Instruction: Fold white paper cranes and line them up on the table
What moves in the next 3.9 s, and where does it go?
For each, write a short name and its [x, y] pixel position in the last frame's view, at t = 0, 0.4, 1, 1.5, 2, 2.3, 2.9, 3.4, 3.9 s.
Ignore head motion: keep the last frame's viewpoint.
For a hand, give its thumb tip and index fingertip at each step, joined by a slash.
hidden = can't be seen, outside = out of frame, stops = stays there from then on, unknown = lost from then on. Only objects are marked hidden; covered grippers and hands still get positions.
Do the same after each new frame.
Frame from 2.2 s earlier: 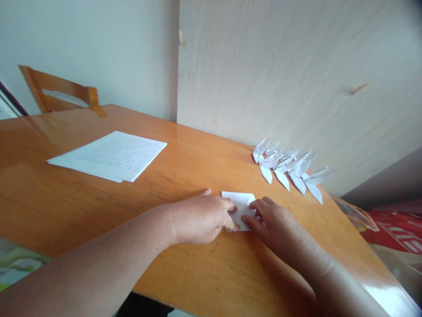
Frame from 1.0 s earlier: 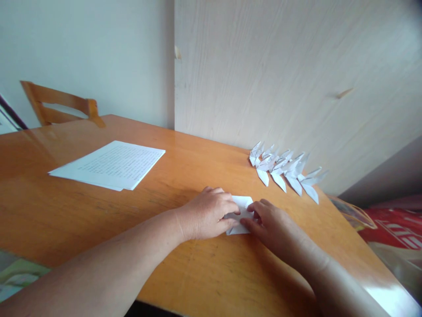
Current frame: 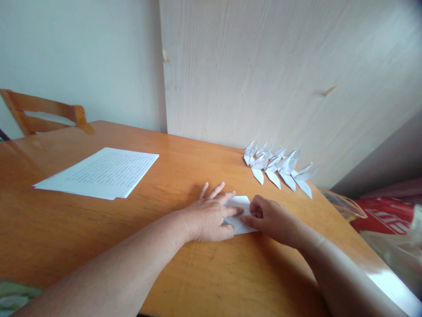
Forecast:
left hand: [232, 229]/[246, 213] [231, 229]/[245, 212] [229, 228]/[244, 212] [230, 228]/[244, 211] [226, 228]/[236, 206] [228, 233]/[235, 204] [230, 238]/[234, 205] stops
right hand: [246, 217]/[253, 216] [249, 219]/[255, 214] [259, 214]/[257, 210] [259, 210]/[258, 210] [249, 216]/[240, 200] [249, 222]/[235, 206] [247, 229]/[241, 229] [243, 225]/[241, 230] [242, 224]/[241, 228]

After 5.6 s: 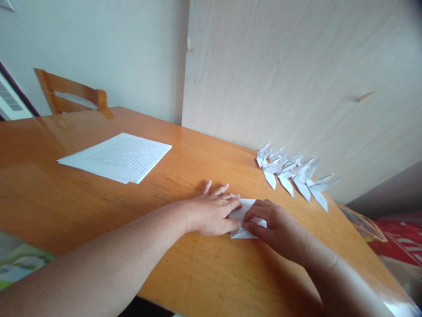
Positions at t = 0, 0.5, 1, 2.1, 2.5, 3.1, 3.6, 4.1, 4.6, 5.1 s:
left hand: [246, 225]/[244, 205] [244, 238]/[243, 205] [250, 230]/[244, 204] [248, 236]/[244, 205] [247, 237]/[244, 206] [245, 234]/[243, 206] [245, 234]/[243, 206] [244, 237]/[242, 207] [244, 239]/[243, 209] [242, 238]/[252, 209]
right hand: [248, 224]/[249, 230] [250, 225]/[250, 231] [250, 224]/[250, 229] [249, 224]/[250, 230] [249, 225]/[249, 229] [249, 224]/[249, 228] [248, 225]/[249, 228] [249, 224]/[250, 227] [254, 223]/[249, 205] [252, 223]/[250, 206]

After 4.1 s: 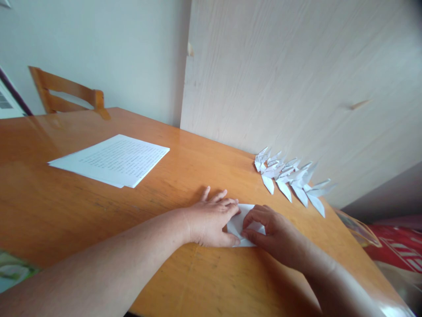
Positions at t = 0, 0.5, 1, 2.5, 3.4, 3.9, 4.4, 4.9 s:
left hand: [243, 245]/[241, 213] [243, 247]/[242, 215] [241, 246]/[250, 216] [241, 245]/[255, 227] [241, 243]/[261, 227] [243, 245]/[258, 228] stops
right hand: [248, 231]/[248, 234] [253, 230]/[248, 211] [251, 229]/[249, 211] [258, 222]/[259, 226] [257, 222]/[260, 222] [261, 231]/[265, 230] [254, 235]/[261, 230] [260, 232]/[265, 228]

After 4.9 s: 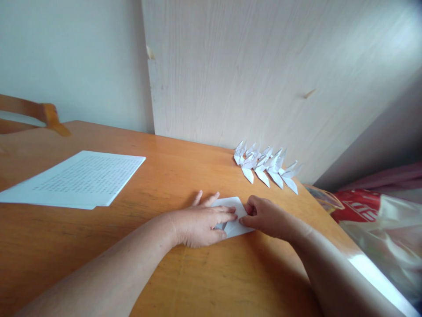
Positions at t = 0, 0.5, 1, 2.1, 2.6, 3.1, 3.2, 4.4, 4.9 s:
right hand: [245, 221]/[249, 217] [251, 218]/[252, 215] [252, 216]/[252, 214] [246, 221]/[250, 220] [239, 224]/[246, 225] [237, 227]/[244, 229] [239, 225]/[245, 228] [235, 230]/[242, 235] [236, 231]/[241, 235]

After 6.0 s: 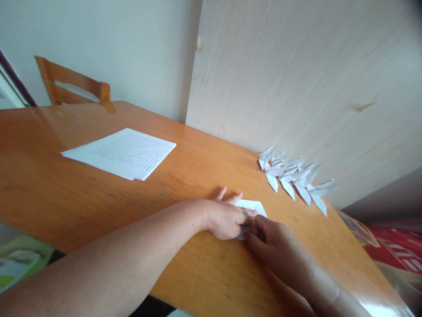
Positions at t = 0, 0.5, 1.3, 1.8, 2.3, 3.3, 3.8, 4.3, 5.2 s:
left hand: [246, 234]/[266, 224] [246, 233]/[263, 224] [241, 232]/[262, 225] [244, 232]/[266, 226] [246, 233]/[267, 224] [251, 238]/[266, 224] [247, 238]/[265, 218] [247, 237]/[263, 215] [243, 208]/[248, 195]
right hand: [252, 237]/[257, 243] [250, 238]/[255, 244] [245, 240]/[249, 245] [257, 231]/[265, 240] [252, 234]/[257, 241] [257, 230]/[265, 238] [263, 225]/[271, 229] [274, 211]/[280, 216] [273, 211]/[272, 214]

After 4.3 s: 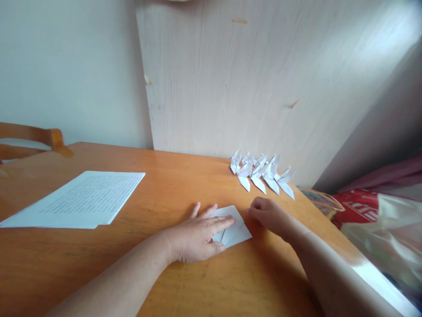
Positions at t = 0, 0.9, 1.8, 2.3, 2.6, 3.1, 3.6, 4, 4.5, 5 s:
white folded origami paper: [231, 227] [229, 232] [235, 235] [236, 236] [235, 236] [236, 235] [229, 232] stops
left hand: [225, 249]/[237, 221] [217, 220]/[221, 206] [210, 239]/[231, 225] [215, 260]/[233, 230] [222, 263]/[232, 232] [233, 235]/[224, 244] [224, 221]/[218, 228] [224, 220]/[217, 229] [225, 219]/[218, 226] [226, 218]/[222, 224]
right hand: [248, 212]/[254, 215] [247, 212]/[247, 215] [246, 214]/[238, 210] [246, 231]/[239, 232] [247, 234]/[238, 234] [251, 238]/[242, 235] [246, 239]/[239, 239] [253, 246]/[244, 245] [257, 249]/[253, 247] [259, 251]/[255, 252]

